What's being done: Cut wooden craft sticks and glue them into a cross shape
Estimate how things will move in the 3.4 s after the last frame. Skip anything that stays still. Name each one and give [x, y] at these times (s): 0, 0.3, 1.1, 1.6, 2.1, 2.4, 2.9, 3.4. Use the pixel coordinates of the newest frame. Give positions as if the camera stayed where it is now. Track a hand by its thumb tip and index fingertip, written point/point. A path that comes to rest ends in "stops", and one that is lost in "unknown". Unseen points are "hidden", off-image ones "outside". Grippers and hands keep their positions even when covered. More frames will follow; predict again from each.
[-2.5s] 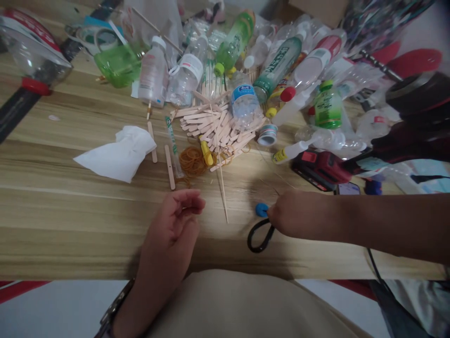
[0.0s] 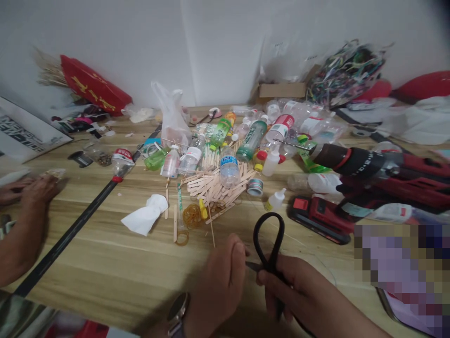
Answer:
black-handled scissors: [271, 266] [273, 283] [268, 282] [265, 279] [286, 292] [289, 291] [279, 280] [272, 280]
blue bottle cap: hidden [240, 262] [239, 265] [238, 261] [247, 267] [238, 275] [236, 259] [241, 258]
left hand: [235, 244]/[245, 259] [239, 258]/[244, 270] [238, 257]/[244, 268] [238, 253]/[243, 268] [262, 284]/[255, 261] [255, 276]/[256, 279] [226, 242]/[248, 269] [236, 263]/[249, 269]
right hand: [257, 268]/[261, 291] [282, 273]/[259, 262] [264, 272]/[253, 275] [261, 278]/[253, 285] [260, 279]/[267, 301] [269, 283]/[275, 301] [262, 282]/[265, 305] [260, 282]/[261, 297]

